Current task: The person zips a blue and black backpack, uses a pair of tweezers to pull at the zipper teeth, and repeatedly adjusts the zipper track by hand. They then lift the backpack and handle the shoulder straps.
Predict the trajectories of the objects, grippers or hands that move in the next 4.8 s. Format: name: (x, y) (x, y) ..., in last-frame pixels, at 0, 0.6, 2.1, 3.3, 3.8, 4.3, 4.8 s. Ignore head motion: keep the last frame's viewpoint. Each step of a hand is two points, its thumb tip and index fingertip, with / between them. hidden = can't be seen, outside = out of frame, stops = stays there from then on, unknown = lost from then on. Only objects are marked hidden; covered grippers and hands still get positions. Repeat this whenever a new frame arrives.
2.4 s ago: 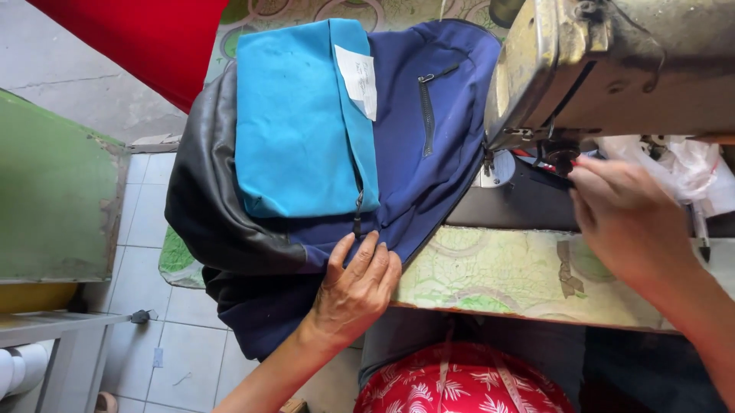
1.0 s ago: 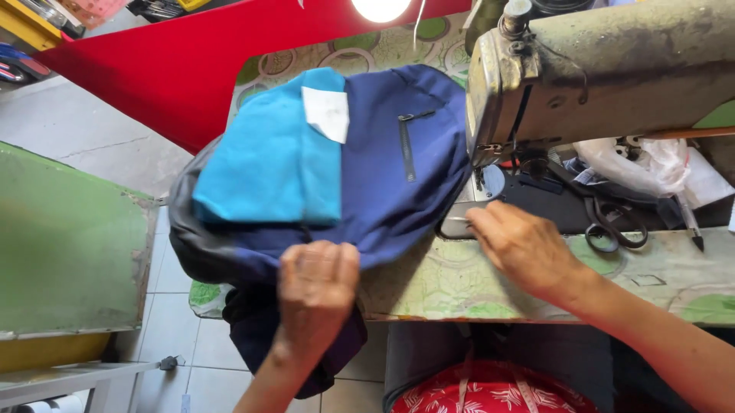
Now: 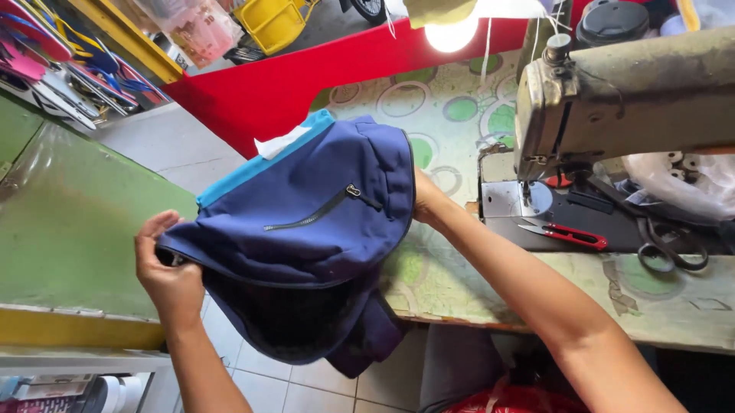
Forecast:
blue and black backpack: (293, 218) (313, 235) (408, 272) (426, 262) (424, 263) stops
left hand: (185, 251)/(176, 216) (196, 250)/(199, 246) (397, 315)/(407, 288) (565, 332)/(550, 316) (537, 320)/(538, 314) (539, 323)/(539, 319) (554, 325)/(562, 328)
right hand: (370, 177)/(364, 155) (408, 212)/(412, 191) (540, 340)/(544, 325) (565, 332)/(556, 328) (554, 332)/(548, 326) (559, 336)/(552, 325) (562, 337)/(555, 324)

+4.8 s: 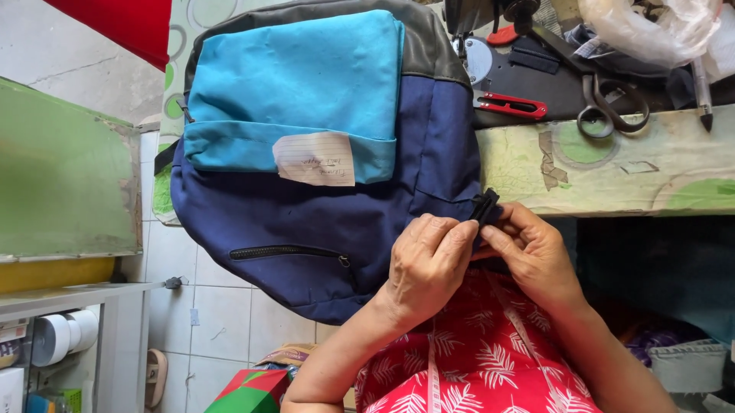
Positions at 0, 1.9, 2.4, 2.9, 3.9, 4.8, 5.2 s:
left hand: (469, 223)/(478, 225) (490, 198)/(490, 194) (479, 202)/(481, 202) (476, 227)/(478, 230) (465, 235)/(456, 222) (464, 233)/(468, 232) (476, 232)/(490, 200)

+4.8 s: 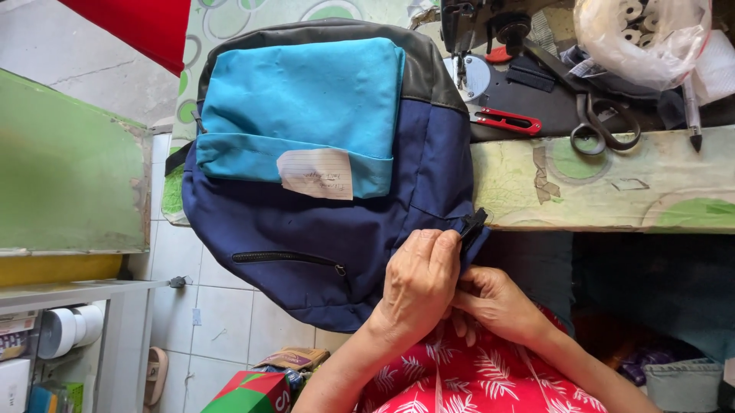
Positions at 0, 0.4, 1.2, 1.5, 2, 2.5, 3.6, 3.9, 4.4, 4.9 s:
left hand: (452, 239)/(456, 238) (464, 239)/(478, 208) (466, 241)/(452, 222) (453, 229)/(453, 222) (458, 236)/(447, 222) (446, 227)/(440, 225) (430, 227)/(437, 220) (443, 233)/(448, 226) (449, 233)/(438, 221) (447, 233)/(436, 219)
right hand: (442, 291)/(451, 310) (438, 295)/(444, 308) (429, 295)/(433, 305) (437, 291)/(445, 308) (431, 290)/(438, 304) (461, 268)/(454, 265) (501, 225)/(489, 220) (497, 227)/(486, 221) (493, 225)/(484, 214) (491, 215)/(489, 208)

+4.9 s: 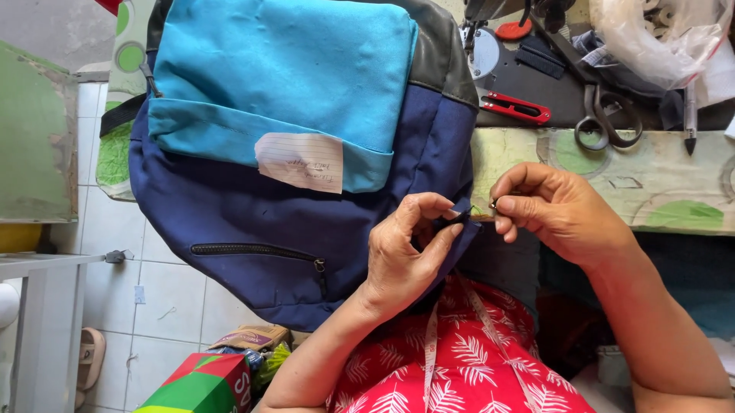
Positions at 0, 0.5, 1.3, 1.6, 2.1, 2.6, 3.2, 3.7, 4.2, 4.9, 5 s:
small black zipper slider: (494, 205) (489, 198) (467, 212) (466, 213) (468, 214) (462, 218) (468, 218) (469, 220) (465, 218) stops
left hand: (456, 225)/(447, 210) (455, 224)/(445, 206) (454, 224)/(438, 202) (455, 222)/(439, 203) (456, 225)/(439, 202) (453, 230)/(442, 203) (454, 226)/(451, 200) (462, 224)/(473, 211) (459, 224)/(469, 212) (454, 230)/(449, 220) (456, 232)/(449, 222)
right hand: (500, 207)/(496, 199) (500, 200)/(486, 190) (473, 214)/(475, 203) (474, 218)/(476, 206) (473, 219)/(475, 207) (469, 222)/(470, 211) (469, 230)/(474, 208) (464, 226)/(473, 208) (463, 224)/(469, 209) (468, 222)/(474, 211) (467, 224)/(474, 213)

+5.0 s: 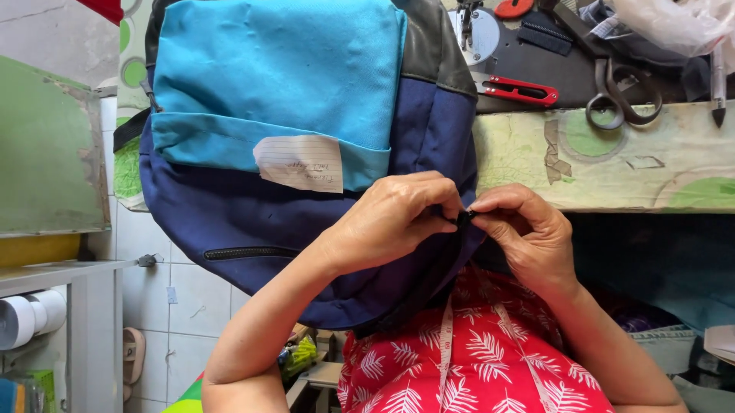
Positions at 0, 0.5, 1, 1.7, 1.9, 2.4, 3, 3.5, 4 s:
small black zipper slider: (465, 216) (466, 210) (461, 211) (461, 215) (459, 215) (456, 217) (450, 220) (459, 221) (458, 220)
left hand: (457, 226)/(448, 217) (451, 220)/(450, 210) (446, 221)/(445, 189) (441, 219)/(442, 187) (442, 221)/(444, 188) (436, 214)/(442, 186) (448, 229)/(438, 212) (452, 225)/(448, 217) (451, 219)/(445, 221)
right hand: (471, 216)/(478, 205) (473, 213)/(480, 201) (471, 213)/(472, 198) (474, 217)/(468, 207) (473, 216)/(466, 208) (472, 216)/(465, 211) (474, 224)/(470, 210) (474, 224)/(470, 212) (468, 222)/(462, 212)

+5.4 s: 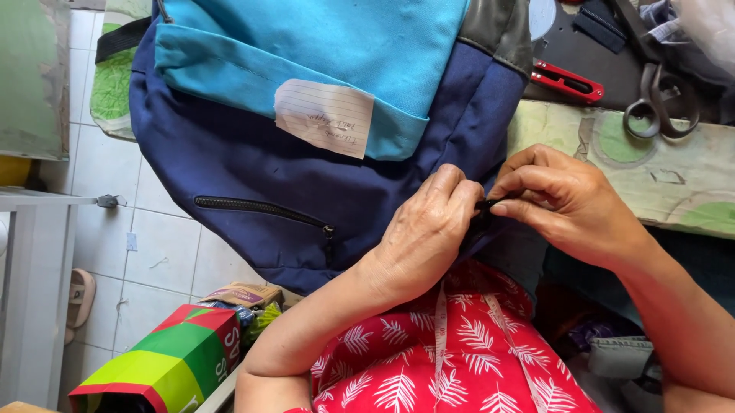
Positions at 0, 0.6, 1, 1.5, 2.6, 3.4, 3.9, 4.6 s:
left hand: (467, 204)/(472, 205) (476, 204)/(475, 202) (479, 200)/(475, 204) (476, 201)/(478, 203) (490, 227)/(475, 218) (470, 234)/(477, 227) (438, 243)/(449, 234) (460, 231)/(462, 215)

